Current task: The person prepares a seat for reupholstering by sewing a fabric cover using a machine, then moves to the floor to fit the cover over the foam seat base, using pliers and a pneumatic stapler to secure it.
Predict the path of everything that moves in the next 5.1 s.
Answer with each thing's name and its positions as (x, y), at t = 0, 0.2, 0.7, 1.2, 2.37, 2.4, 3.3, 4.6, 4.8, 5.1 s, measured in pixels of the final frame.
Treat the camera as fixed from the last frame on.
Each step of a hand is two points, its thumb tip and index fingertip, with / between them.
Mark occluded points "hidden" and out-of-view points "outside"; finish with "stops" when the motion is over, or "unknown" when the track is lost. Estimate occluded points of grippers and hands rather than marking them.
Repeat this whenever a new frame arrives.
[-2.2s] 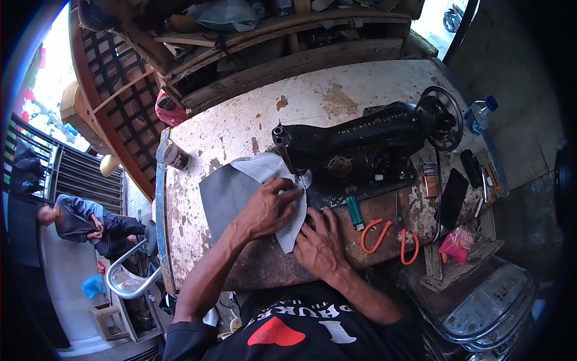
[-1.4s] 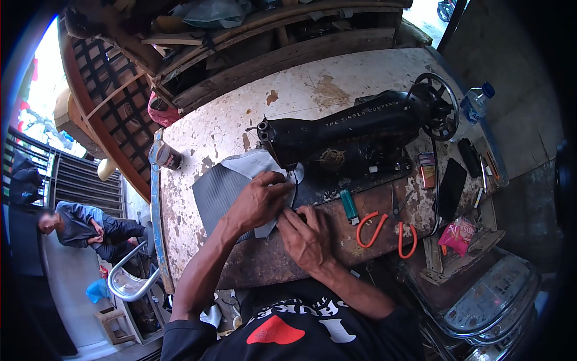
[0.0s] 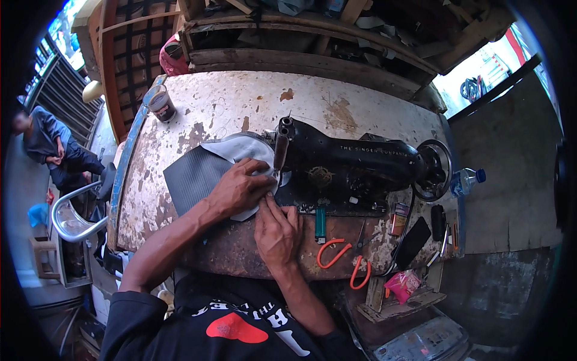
black and grey fabric seat cover: (216, 171) (216, 172) (214, 174) (215, 182) (214, 180) (213, 180) (222, 182) (223, 179) (222, 176) (224, 170)
left hand: (267, 188)/(273, 179) (265, 189)/(274, 179) (267, 190)/(274, 180) (254, 199)/(268, 180) (249, 205)/(272, 191) (249, 205)/(272, 191) (262, 203)/(276, 187) (263, 197)/(275, 181) (264, 195)/(275, 182) (264, 191)/(273, 183)
right hand: (261, 214)/(264, 199) (263, 214)/(264, 199) (262, 211)/(264, 197) (263, 208)/(265, 195) (246, 234)/(247, 220) (246, 234)/(247, 220) (263, 229)/(264, 214) (262, 225)/(265, 208) (259, 223)/(263, 206) (255, 223)/(260, 208)

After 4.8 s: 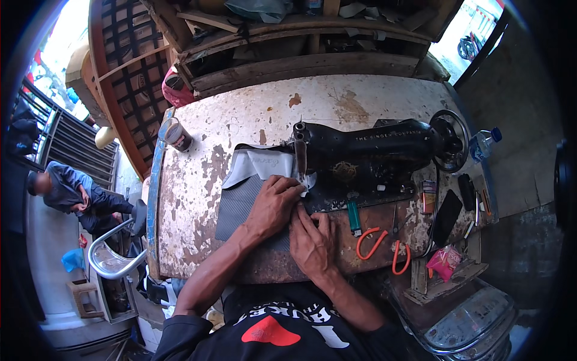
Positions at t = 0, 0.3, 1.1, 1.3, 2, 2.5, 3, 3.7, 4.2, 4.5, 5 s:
black and grey fabric seat cover: (250, 191) (250, 185) (247, 180) (248, 175) (250, 172) (229, 210) (217, 242) (231, 233) (232, 232) (226, 234) (221, 231)
orange-handled scissors: (389, 241) (389, 241) (389, 241) (389, 241) (389, 241) (389, 241) (383, 240) (390, 251) (309, 252) (284, 227) (299, 206)
left hand: (294, 201)/(302, 186) (293, 197)/(300, 187) (290, 197)/(299, 184) (289, 191)/(299, 182) (293, 183)/(299, 172) (274, 222)/(272, 197) (241, 253)/(233, 227) (212, 195)/(197, 177) (210, 180)/(209, 177) (200, 181)/(199, 181) (177, 192)/(184, 198)
right hand: (294, 229)/(295, 211) (290, 229)/(292, 214) (285, 225)/(289, 205) (283, 221)/(288, 201) (338, 137)/(317, 128) (356, 192)/(355, 186) (385, 242)/(404, 225) (392, 261)/(404, 240) (309, 253)/(308, 232) (282, 206)/(271, 220) (296, 202)/(308, 184)

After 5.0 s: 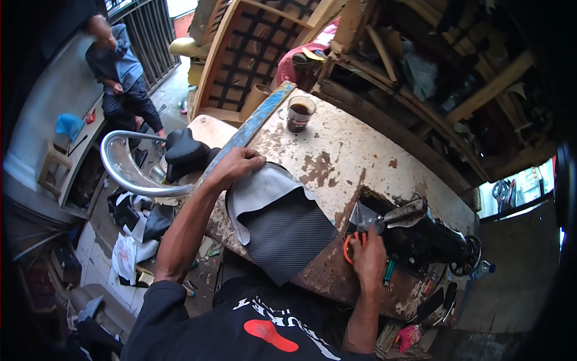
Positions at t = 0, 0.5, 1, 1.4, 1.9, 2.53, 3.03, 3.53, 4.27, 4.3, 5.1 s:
black and grey fabric seat cover: (279, 221) (278, 223) (283, 224) (283, 226) (280, 224) (278, 229) (257, 240) (157, 319) (175, 328) (177, 327) (216, 296)
orange-handled scissors: (355, 242) (370, 240) (370, 240) (370, 240) (370, 240) (370, 240) (370, 240) (370, 240) hidden hidden hidden
foam bicycle saddle base: hidden (165, 278) (165, 278) (165, 278) (165, 278) (165, 278) (165, 278) (165, 278) (165, 279) (170, 280) (185, 287)
left hand: (264, 161)/(261, 169) (259, 183)/(259, 176) (259, 178)/(258, 174) (257, 180)/(257, 177) (254, 182)/(253, 177) (249, 177)/(248, 175) (220, 203)/(223, 200) (174, 348)/(183, 345) (153, 287)/(155, 283) (157, 286)/(158, 282) (188, 292)/(192, 285)
right hand: (356, 238)/(369, 230) (318, 253)/(329, 240) (327, 259)/(337, 247) (325, 260)/(336, 247) (322, 259)/(332, 246) (321, 258)/(327, 246) (329, 250)/(338, 242) (180, 348)/(190, 338) (180, 344)/(181, 340) (181, 343)/(182, 338) (221, 307)/(224, 304)

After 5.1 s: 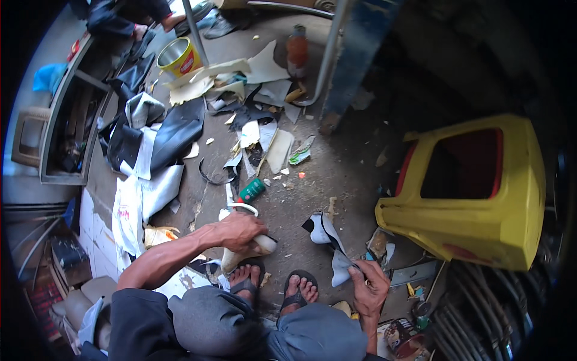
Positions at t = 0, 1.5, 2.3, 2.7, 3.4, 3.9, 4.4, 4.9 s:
black and grey fabric seat cover: (331, 245) (302, 240) (303, 233) (297, 238) (300, 252) (299, 251) (306, 248) (317, 262)
foam bicycle saddle base: (245, 244) (308, 223) (308, 215) (301, 218) (303, 238) (303, 238) (309, 234) (320, 250)
left hand: (256, 251)/(260, 235) (300, 199)/(293, 196) (289, 194)/(286, 194) (282, 199)/(280, 195) (297, 242)/(292, 220) (289, 235)/(303, 213) (293, 222)/(306, 203) (300, 243)/(314, 224)
right hand: (349, 270)/(353, 261) (338, 212)/(344, 205) (333, 208)/(337, 203) (329, 214)/(333, 206) (326, 240)/(333, 231) (321, 249)/(329, 230) (331, 235)/(332, 218) (339, 257)/(346, 239)

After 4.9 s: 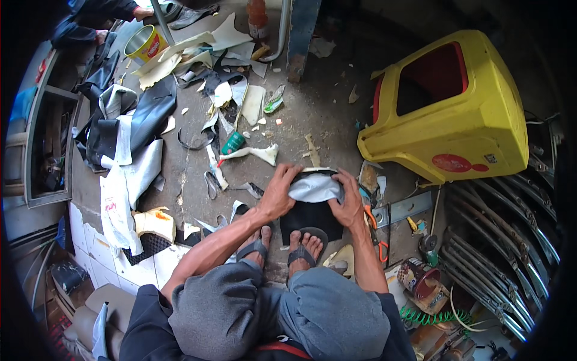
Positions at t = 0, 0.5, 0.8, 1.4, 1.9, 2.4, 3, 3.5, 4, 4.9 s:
black and grey fabric seat cover: (312, 206) (310, 203) (308, 201) (309, 204) (309, 205) (302, 204) (307, 209) (312, 203) (308, 203) (302, 199)
left hand: (291, 190)/(301, 167) (279, 185)/(285, 173) (287, 175)/(289, 172) (284, 177)/(284, 179) (275, 175)/(278, 183) (269, 170)/(270, 192) (306, 172)/(302, 172) (297, 166)/(293, 176) (294, 161)/(295, 167) (281, 175)/(285, 165)
right hand: (333, 197)/(335, 176) (336, 183)/(334, 172) (332, 176)/(330, 174) (338, 173)/(342, 184) (357, 168)/(359, 169) (315, 171)/(322, 178) (315, 168)/(319, 173) (328, 158)/(318, 176) (323, 168)/(323, 169) (312, 171)/(315, 162)

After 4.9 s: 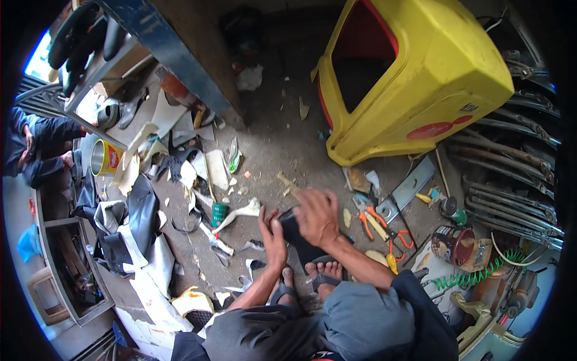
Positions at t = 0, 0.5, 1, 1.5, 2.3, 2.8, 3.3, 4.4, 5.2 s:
black and grey fabric seat cover: (302, 235) (311, 227) (320, 230) (243, 183) (283, 345) outside outside (287, 360) outside
left hand: (274, 220)/(275, 208) (270, 210)/(283, 218) (324, 208)/(306, 199) (195, 179)/(200, 161) (232, 342)/(204, 307) (277, 349)/(260, 340) (276, 343)/(269, 342) (258, 329)/(246, 327) outside
right hand: (297, 208)/(298, 196) (332, 188)/(336, 180) (317, 171)/(312, 190) (223, 202)/(218, 151) (255, 337)/(224, 303) (293, 355)/(270, 338) (300, 339)/(281, 330) (266, 314)/(275, 309) outside

